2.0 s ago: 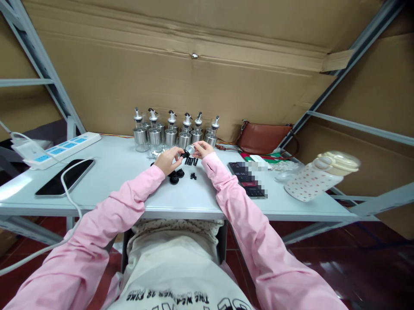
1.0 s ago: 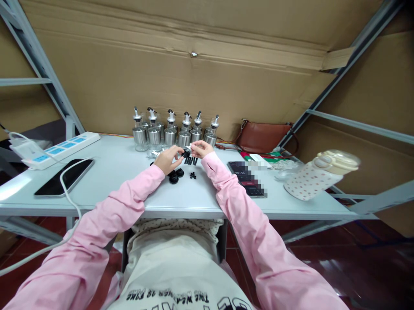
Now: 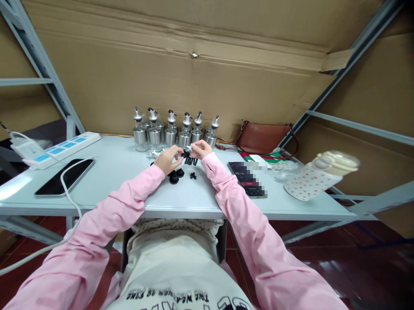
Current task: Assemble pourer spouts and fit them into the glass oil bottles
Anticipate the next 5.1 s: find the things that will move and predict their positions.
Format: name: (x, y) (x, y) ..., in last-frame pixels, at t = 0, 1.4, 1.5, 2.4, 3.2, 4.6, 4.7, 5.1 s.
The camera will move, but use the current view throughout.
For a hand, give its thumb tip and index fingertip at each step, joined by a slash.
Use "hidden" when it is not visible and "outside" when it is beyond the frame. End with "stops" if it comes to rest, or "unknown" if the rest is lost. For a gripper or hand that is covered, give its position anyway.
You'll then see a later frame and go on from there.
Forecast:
silver and black pourer spout: (187, 152) (185, 156) (185, 156) (185, 157) (186, 155) (180, 156) stops
left hand: (182, 158)/(183, 155) (181, 163)/(187, 153) (181, 163)/(187, 154) (181, 162)/(185, 156) (181, 160)/(187, 152) (179, 160)/(176, 160) (179, 161)/(175, 162) (179, 162)/(175, 164)
right hand: (189, 144)/(195, 146) (187, 149)/(192, 150) (187, 150)/(192, 150) (187, 150)/(190, 150) (190, 143)/(187, 147) (184, 160)/(182, 152) stops

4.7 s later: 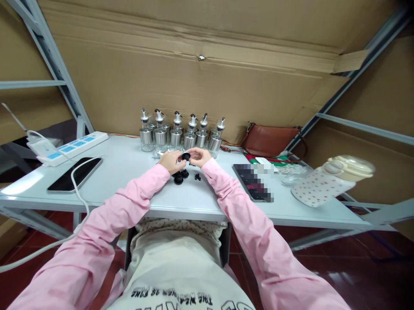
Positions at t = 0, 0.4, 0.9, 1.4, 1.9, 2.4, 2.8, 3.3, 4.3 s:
small black spout lever: hidden hidden hidden hidden (201, 162) (201, 161) (196, 153) (192, 154) (193, 152)
left hand: (184, 162)/(180, 162) (184, 163)/(180, 164) (184, 162)/(179, 165) (185, 158)/(187, 151) (185, 162)/(188, 156) (184, 163)/(187, 158) (185, 164)/(188, 154) (183, 165)/(191, 150) (184, 164)/(191, 149)
right hand: (189, 161)/(187, 154) (188, 162)/(187, 156) (188, 162)/(188, 157) (189, 158)/(192, 153) (204, 155)/(203, 154) (204, 161)/(203, 159) (194, 154)/(198, 153) (190, 153)/(193, 152) (192, 153)/(193, 152)

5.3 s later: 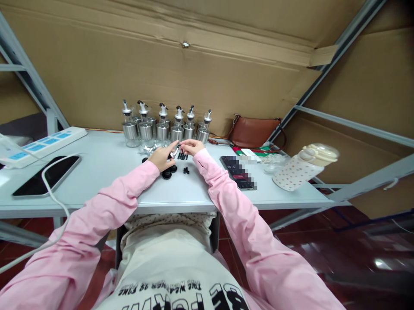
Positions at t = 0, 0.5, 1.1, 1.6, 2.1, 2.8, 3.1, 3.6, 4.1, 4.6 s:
right hand: (179, 147)/(180, 145) (177, 150)/(178, 146) (176, 154)/(178, 148) (177, 152)/(179, 147) (176, 151)/(178, 146) (177, 148)/(175, 147) (177, 150)/(174, 148) stops

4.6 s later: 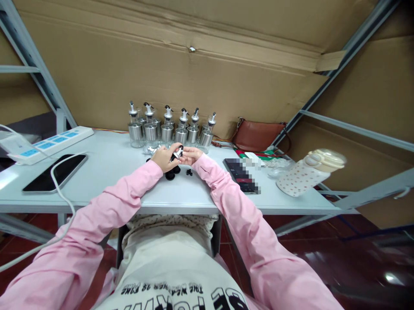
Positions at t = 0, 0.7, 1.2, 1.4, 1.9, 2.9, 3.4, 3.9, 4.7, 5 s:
right hand: (178, 154)/(177, 151) (180, 152)/(177, 149) (180, 151)/(177, 149) (181, 151)/(178, 149) (181, 151)/(180, 148) (183, 152)/(183, 147) (182, 152)/(185, 147) (185, 153)/(182, 148) (181, 154)/(176, 150) (179, 151)/(175, 149)

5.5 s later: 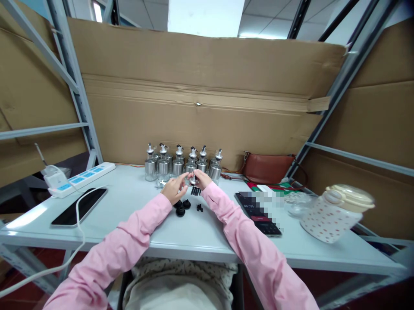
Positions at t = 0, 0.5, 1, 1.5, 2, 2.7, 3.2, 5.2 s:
silver and black pourer spout: (193, 179) (196, 174) (229, 147) (225, 153) (250, 142) (206, 183) (198, 173) (228, 161)
steel-sleeved glass oil bottle: hidden hidden hidden (225, 164) (227, 154) (189, 203) (188, 202) (222, 179)
left hand: (187, 187)/(190, 174) (189, 180)/(191, 172) (193, 178)/(193, 170) (186, 187)/(190, 179) (184, 206)/(188, 206) (197, 208)/(195, 184) (200, 194)/(199, 189) (159, 163)/(142, 155)
right hand: (192, 169)/(191, 176) (194, 171)/(196, 175) (224, 149)/(224, 145) (222, 156)/(223, 153) (239, 139)/(244, 134) (197, 184)/(197, 177) (199, 153)/(198, 165) (222, 167)/(223, 169)

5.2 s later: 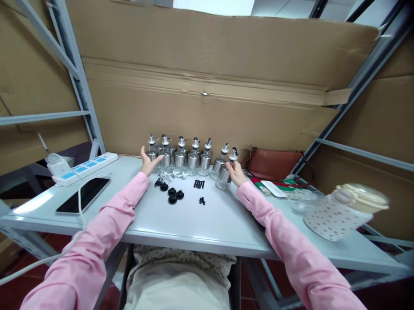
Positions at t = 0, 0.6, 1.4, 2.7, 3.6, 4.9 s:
silver and black pourer spout: (234, 155) (226, 147) stops
steel-sleeved glass oil bottle: (226, 173) (220, 166) stops
silver spout cover: hidden hidden hidden (192, 176) (196, 181) (199, 181)
left hand: (162, 155)/(145, 147) (164, 169)/(144, 154) (167, 163)/(167, 159) (176, 176)/(173, 175) (193, 189)/(194, 177) (195, 193)/(198, 187)
right hand: (226, 162)/(227, 163) (219, 155)/(223, 156) (218, 166)/(221, 160) (204, 179)/(202, 177) (199, 179)/(198, 176) (205, 181)/(203, 177)

